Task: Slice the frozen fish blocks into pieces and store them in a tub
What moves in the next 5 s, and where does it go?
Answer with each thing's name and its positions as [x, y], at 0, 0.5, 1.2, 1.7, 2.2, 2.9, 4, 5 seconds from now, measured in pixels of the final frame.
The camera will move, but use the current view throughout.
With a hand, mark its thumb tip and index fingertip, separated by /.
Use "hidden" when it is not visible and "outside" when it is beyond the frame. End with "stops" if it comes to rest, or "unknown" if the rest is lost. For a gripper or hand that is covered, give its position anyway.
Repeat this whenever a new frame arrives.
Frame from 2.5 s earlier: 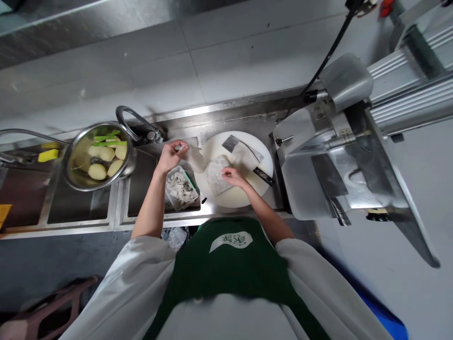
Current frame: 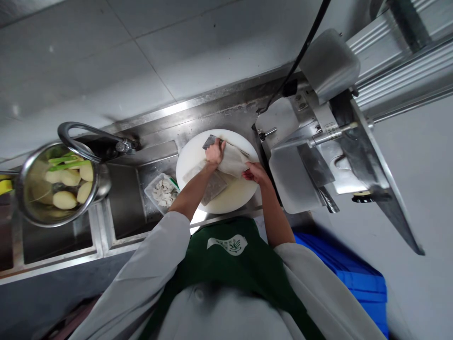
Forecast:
thin pale fish slice: [233, 161] [231, 161] [230, 155] [200, 177] [199, 181] [206, 182] [209, 185] [228, 160]
left hand: [225, 143]/[221, 144] [215, 151]/[217, 153] [226, 162]/[229, 160] [191, 160]/[195, 159] [202, 169]/[199, 170] [198, 181]/[193, 180] [205, 186]/[202, 185] [197, 180]/[194, 176]
right hand: [244, 162]/[242, 167] [239, 177]/[241, 182] [233, 156]/[235, 164] [238, 175]/[237, 161] [219, 174]/[217, 158] [210, 170]/[211, 169] unknown

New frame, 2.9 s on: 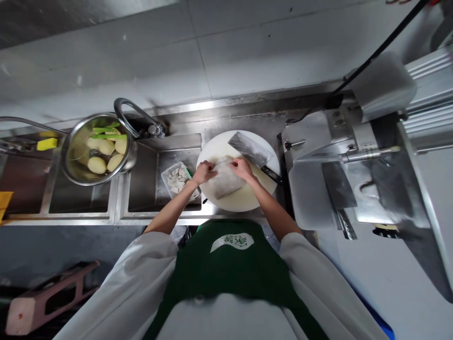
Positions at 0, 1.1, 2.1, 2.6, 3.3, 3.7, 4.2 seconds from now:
thin pale fish slice: [224, 177] [229, 178] [249, 160] stops
left hand: [216, 174]/[212, 172] [227, 177]/[223, 177] [215, 172]/[213, 168] [220, 176]/[221, 176] [240, 187]/[236, 187] [236, 190]/[232, 186] [235, 190]/[231, 187]

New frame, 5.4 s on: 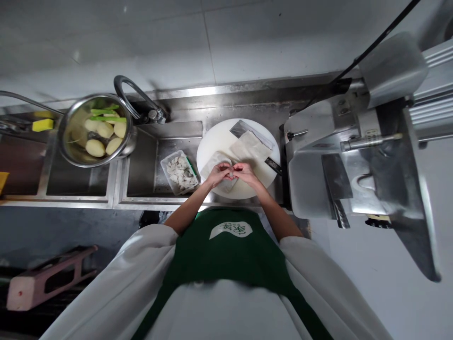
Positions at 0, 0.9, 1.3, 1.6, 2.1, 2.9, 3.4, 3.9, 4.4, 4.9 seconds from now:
thin pale fish slice: [223, 168] [227, 172] [224, 171] [217, 171] [206, 173] [207, 168] [249, 151] stops
left hand: [234, 169]/[231, 167] [228, 173]/[227, 171] [230, 171]/[228, 173] [211, 177]/[209, 177] [194, 167]/[193, 169] [200, 147]/[200, 151] [246, 129]/[242, 132] [246, 131]/[239, 130] [238, 181]/[233, 173] [228, 181]/[230, 171]
right hand: [230, 172]/[232, 172] [241, 167]/[237, 166] [234, 175]/[227, 170] [226, 180]/[226, 175] [223, 180]/[220, 173] [219, 169]/[216, 165] [263, 150]/[259, 157] [268, 148]/[262, 154] [237, 172]/[238, 168] [227, 175]/[225, 174]

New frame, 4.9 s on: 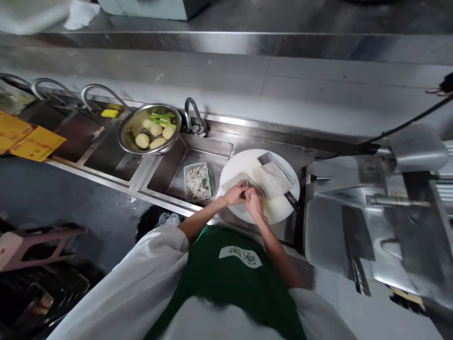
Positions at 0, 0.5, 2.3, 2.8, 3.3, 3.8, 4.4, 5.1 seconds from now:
thin pale fish slice: [241, 189] [241, 186] [271, 178] stops
left hand: [246, 200]/[250, 192] [230, 196]/[228, 198] [255, 163]/[257, 163] [243, 206]/[246, 202] [239, 204]/[240, 204] [242, 199]/[241, 200] [234, 198]/[235, 196] [227, 186]/[229, 182]
right hand: [247, 194]/[245, 193] [234, 200]/[231, 199] [279, 193]/[285, 191] [252, 203]/[250, 204] [242, 207]/[245, 212] [241, 206]/[241, 202] [242, 203]/[240, 202] [242, 180]/[243, 177]

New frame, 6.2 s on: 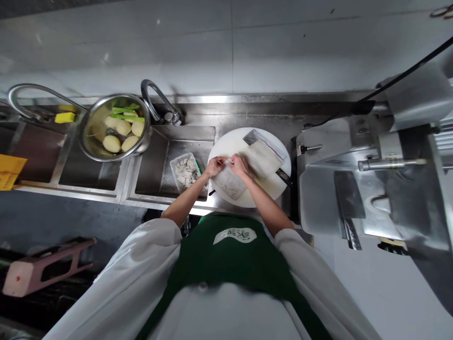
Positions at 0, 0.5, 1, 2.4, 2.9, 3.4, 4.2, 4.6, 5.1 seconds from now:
thin pale fish slice: [229, 179] [229, 180] [228, 179] [258, 207] [262, 173] [265, 160] [261, 158] stops
left hand: [224, 165]/[227, 162] [224, 164]/[227, 162] [229, 161]/[227, 162] [260, 209]/[254, 214] [267, 161]/[262, 165] unknown
right hand: [230, 163]/[229, 160] [230, 163]/[229, 162] [229, 169]/[227, 169] [267, 197]/[264, 191] [273, 171]/[261, 168] [270, 162]/[273, 160] [237, 170]/[237, 167] [242, 171]/[241, 170] [245, 174]/[244, 170]

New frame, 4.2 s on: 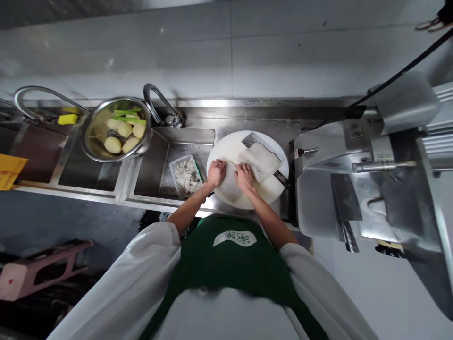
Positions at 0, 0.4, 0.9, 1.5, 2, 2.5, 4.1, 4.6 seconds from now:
thin pale fish slice: [231, 182] [231, 182] [232, 184] [233, 187] [233, 189] [220, 189] [259, 161] [258, 161]
left hand: [225, 168]/[228, 165] [233, 172]/[239, 169] [237, 174]/[241, 172] [239, 179]/[241, 179] [236, 184]/[237, 184] [209, 193]/[209, 193] [261, 144]/[260, 146] [240, 146]/[239, 148]
right hand: [236, 172]/[236, 169] [241, 173]/[240, 172] [244, 176]/[243, 172] [244, 181]/[242, 178] [243, 188]/[243, 186] [235, 199]/[239, 184] [260, 158]/[266, 152] [279, 175]/[278, 175]

